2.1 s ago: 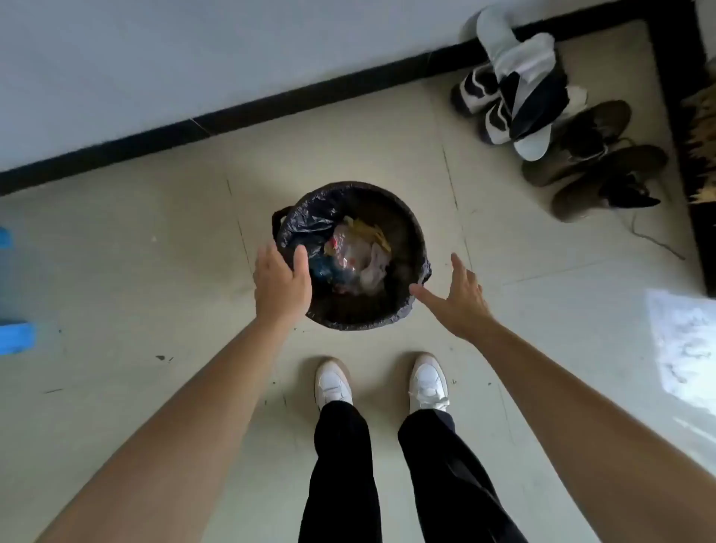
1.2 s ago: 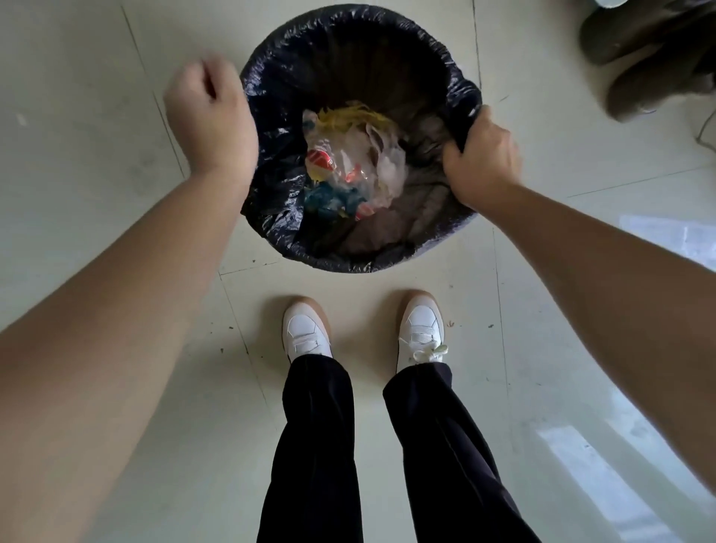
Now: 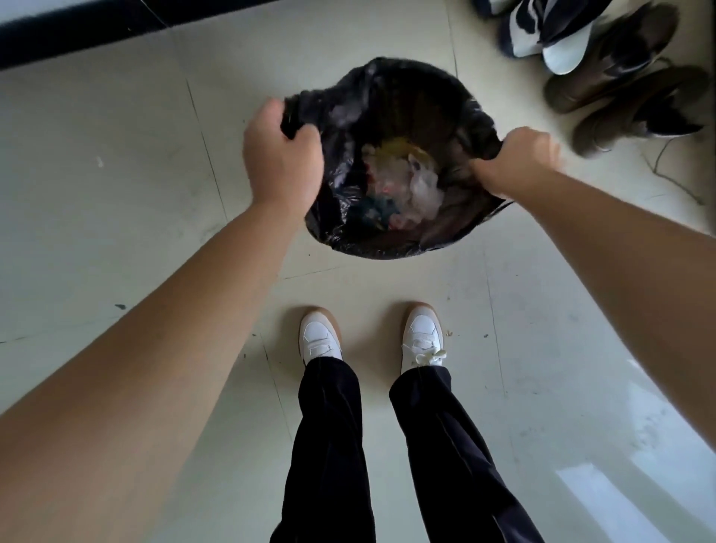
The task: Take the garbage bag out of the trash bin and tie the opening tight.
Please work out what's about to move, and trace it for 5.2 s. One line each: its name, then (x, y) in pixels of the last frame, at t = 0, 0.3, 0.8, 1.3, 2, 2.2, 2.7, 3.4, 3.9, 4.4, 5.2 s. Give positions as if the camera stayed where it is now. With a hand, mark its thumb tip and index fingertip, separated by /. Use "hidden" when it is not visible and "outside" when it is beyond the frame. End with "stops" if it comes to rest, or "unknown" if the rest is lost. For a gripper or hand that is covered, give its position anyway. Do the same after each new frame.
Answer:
black plastic garbage bag: (392, 160) (417, 162) (500, 115) hidden (105, 251) (86, 258) (172, 223) (193, 191) (171, 200) (206, 217) (185, 226)
left hand: (305, 145)/(303, 140) (293, 103)/(297, 116) (287, 34)/(298, 54) unknown
right hand: (474, 156)/(501, 157) (536, 129)/(546, 119) outside unknown

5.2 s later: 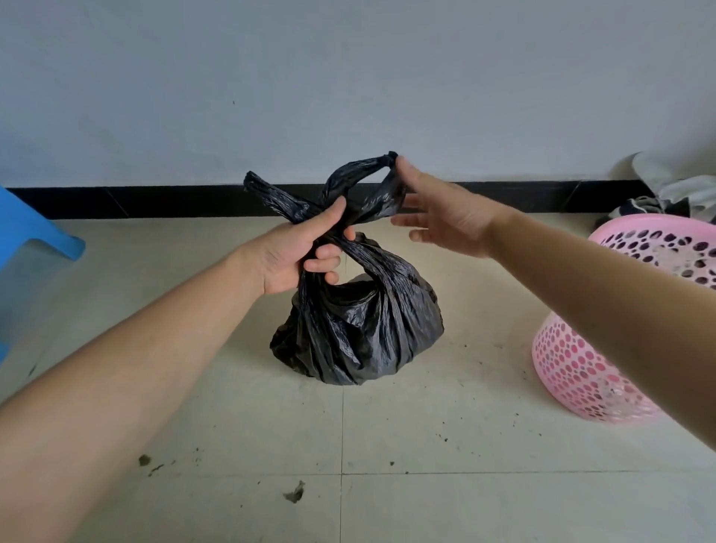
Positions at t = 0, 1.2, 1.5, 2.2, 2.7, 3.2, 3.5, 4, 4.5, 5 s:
black plastic garbage bag: (358, 313) (327, 308) (326, 308) (335, 302) (349, 305) (372, 328) (377, 335) (375, 330) (366, 323) (370, 344)
left hand: (346, 201)/(354, 238) (339, 232)/(349, 222) (338, 226)/(338, 225) (302, 208)/(300, 211) (247, 257)/(265, 263) (256, 244)/(300, 267) (273, 275)/(274, 306) (344, 284)/(308, 276) (325, 242)/(333, 247) (359, 293)/(357, 280)
right hand: (394, 170)/(380, 189) (354, 247)/(344, 235) (364, 245)/(367, 260) (379, 185)/(366, 202) (441, 220)/(427, 216) (464, 211)/(457, 217) (437, 235)/(437, 259) (388, 290)/(396, 281) (394, 246)/(381, 265) (374, 286)/(384, 294)

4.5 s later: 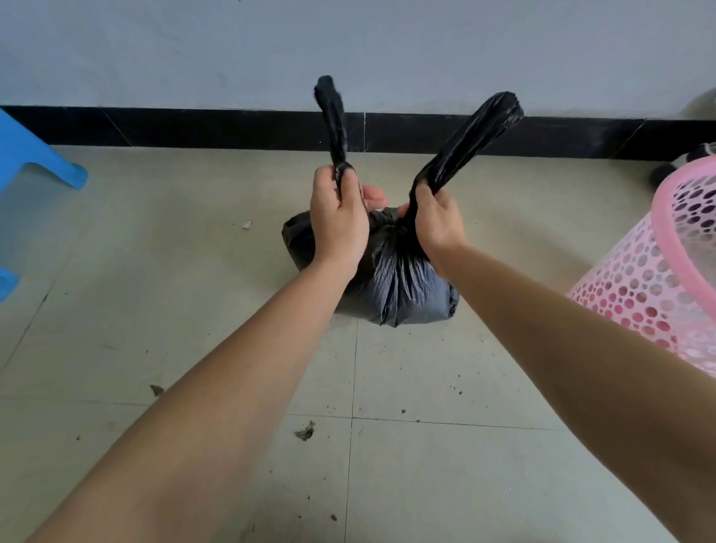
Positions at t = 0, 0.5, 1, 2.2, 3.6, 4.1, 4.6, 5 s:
black plastic garbage bag: (386, 269) (389, 292) (384, 283) (379, 286) (378, 287) (376, 292) stops
left hand: (345, 172)/(354, 180) (381, 235)/(379, 221) (356, 201)/(355, 221) (359, 176)/(373, 216) (341, 233)/(337, 219) (339, 238)/(347, 217) (353, 226)/(349, 206) (351, 236)/(341, 216)
right hand: (423, 183)/(407, 205) (397, 229)/(407, 239) (381, 232)/(381, 240) (422, 145)/(409, 154) (381, 245)/(379, 240) (369, 248)/(369, 245) (377, 259)/(379, 251) (385, 219)/(380, 219)

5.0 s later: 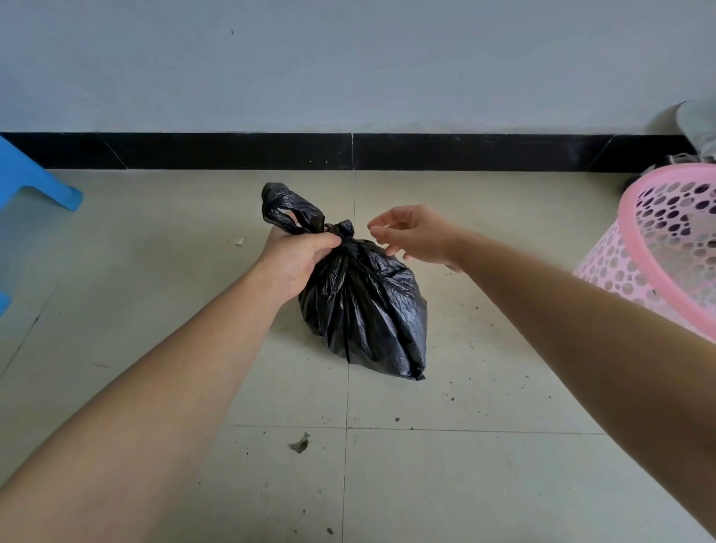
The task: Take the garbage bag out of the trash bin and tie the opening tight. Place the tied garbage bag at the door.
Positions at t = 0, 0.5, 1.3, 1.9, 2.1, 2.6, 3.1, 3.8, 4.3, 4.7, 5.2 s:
black plastic garbage bag: (364, 302) (368, 308) (366, 282) hidden hidden hidden hidden hidden hidden hidden hidden
left hand: (341, 247)/(331, 228) (338, 244)/(331, 233) (323, 224)/(312, 219) unknown
right hand: (372, 230)/(368, 231) (373, 233)/(382, 236) (395, 234)/(416, 208) unknown

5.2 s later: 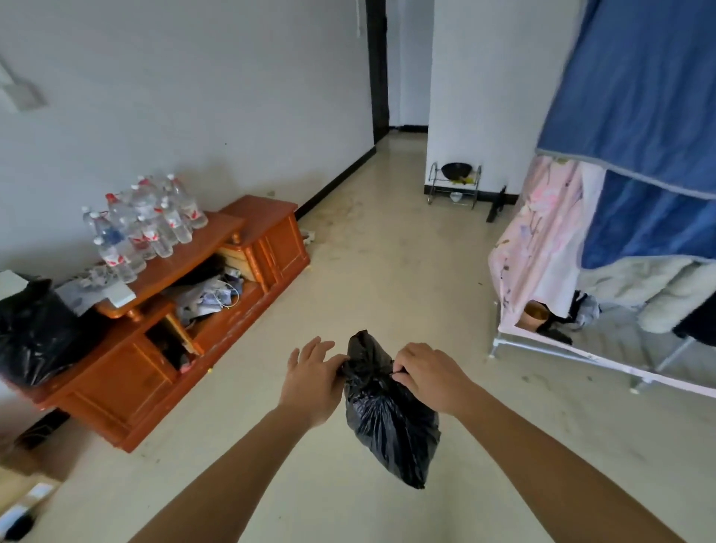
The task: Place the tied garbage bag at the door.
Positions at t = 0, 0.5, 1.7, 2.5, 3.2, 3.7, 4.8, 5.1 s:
black plastic garbage bag: (389, 412) (361, 277) (361, 150) (381, 110) (376, 104) (377, 107) (373, 150) (373, 150)
left hand: (344, 369)/(348, 356) (342, 231)/(343, 230) (345, 125)/(345, 120) (360, 98)/(361, 95) (360, 91)/(361, 88) (365, 97)/(366, 95) (368, 142)/(367, 143) (368, 126)/(367, 127)
right hand: (394, 370)/(399, 370) (362, 239)/(365, 242) (365, 134)/(363, 130) (381, 94)/(379, 90) (379, 94)/(378, 94) (380, 100)/(379, 100) (378, 146)/(380, 147) (380, 129)/(381, 129)

